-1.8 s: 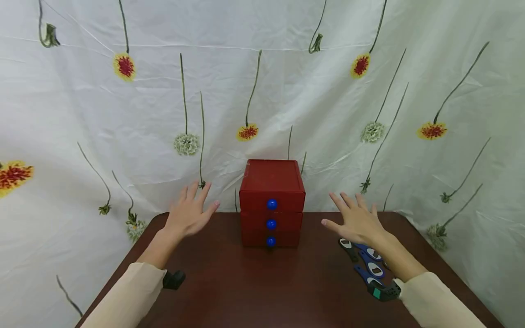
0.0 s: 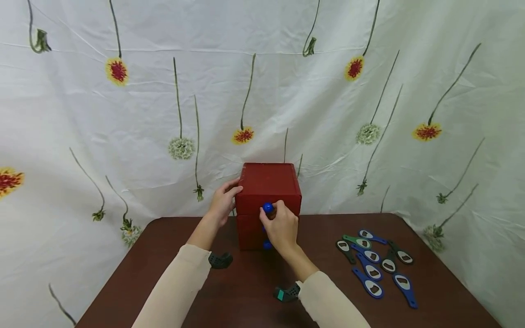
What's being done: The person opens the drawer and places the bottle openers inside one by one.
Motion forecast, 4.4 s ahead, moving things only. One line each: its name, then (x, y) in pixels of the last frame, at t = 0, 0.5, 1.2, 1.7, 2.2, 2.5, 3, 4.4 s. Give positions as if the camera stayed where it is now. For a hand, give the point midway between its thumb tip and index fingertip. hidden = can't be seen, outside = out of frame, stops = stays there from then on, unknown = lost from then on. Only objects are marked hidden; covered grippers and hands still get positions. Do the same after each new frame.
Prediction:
red drawer with blue knob: (268, 204) (269, 207) (269, 211) (268, 214) (269, 216) (269, 217) (268, 220) (269, 224)
right hand: (256, 209) (256, 212) (256, 222) (256, 228) (256, 231) (257, 234) (255, 239) (256, 247)

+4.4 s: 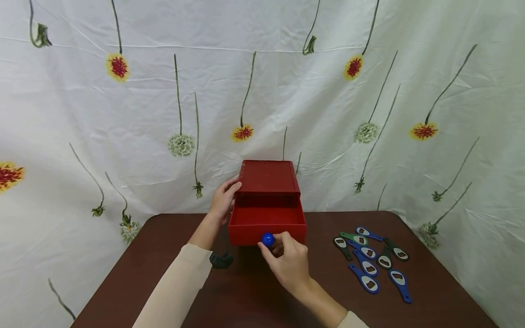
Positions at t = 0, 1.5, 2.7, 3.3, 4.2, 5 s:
blue bottle opener: (366, 281) hidden (360, 274) (356, 265) (341, 223) (298, 191)
right hand: (255, 243) (332, 252) (343, 271) (340, 261) (322, 221) (279, 192)

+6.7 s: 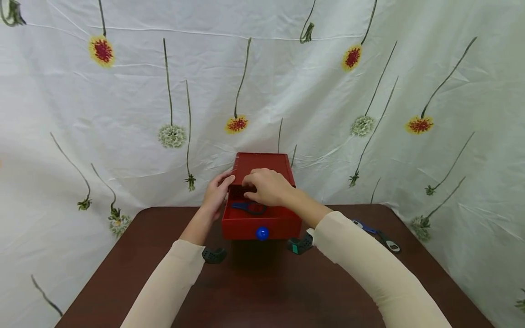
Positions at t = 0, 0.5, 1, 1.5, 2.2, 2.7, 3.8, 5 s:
blue bottle opener: (359, 257) (359, 257) (359, 257) (359, 257) (359, 257) (359, 257) (358, 255) (347, 203)
right hand: (233, 193) (255, 190) (284, 193) (311, 204) (336, 231) (347, 250) (349, 255) (337, 206)

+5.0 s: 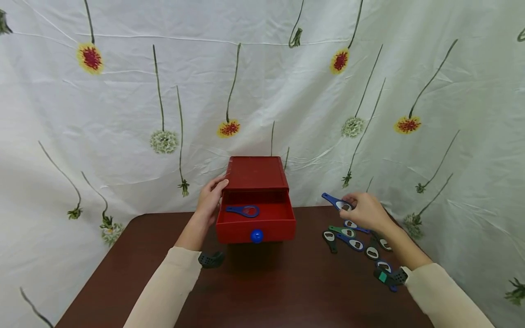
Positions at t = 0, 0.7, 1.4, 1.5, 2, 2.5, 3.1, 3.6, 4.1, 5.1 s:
blue bottle opener: (339, 203) (297, 188) (268, 191) (262, 193) (247, 201) (240, 221) stops
right hand: (331, 206) (290, 191) (261, 195) (256, 196) (239, 202) (242, 197) (266, 195) (290, 196) (308, 209) (319, 239)

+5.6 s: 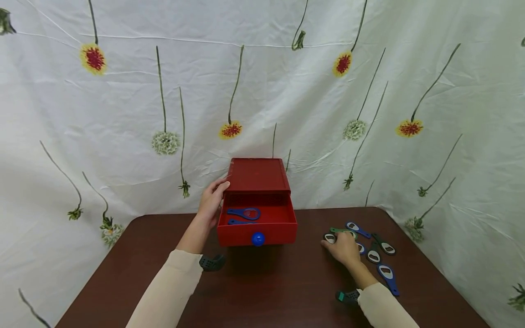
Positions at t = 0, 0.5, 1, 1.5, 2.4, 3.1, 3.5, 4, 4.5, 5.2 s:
black bottle opener: (331, 240) (330, 240) (331, 238) (326, 228) (310, 197) (280, 191) (271, 194) (267, 216) stops
right hand: (317, 238) (319, 238) (319, 236) (313, 226) (296, 197) (266, 192) (258, 195) (258, 192) (259, 202) (249, 240)

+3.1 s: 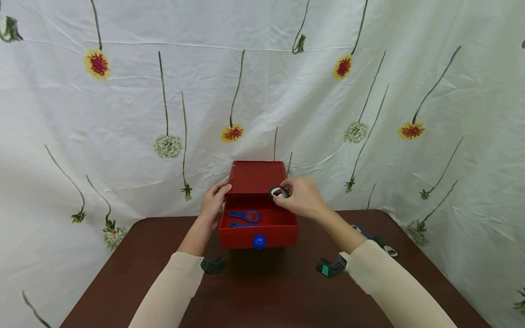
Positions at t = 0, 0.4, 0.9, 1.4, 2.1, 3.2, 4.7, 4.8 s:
black bottle opener: (281, 193) (272, 197) (268, 218) (268, 218) (268, 218) (268, 218) hidden hidden
right hand: (267, 194) (260, 198) (259, 195) (260, 204) (251, 243) (247, 238) (247, 226) (248, 226)

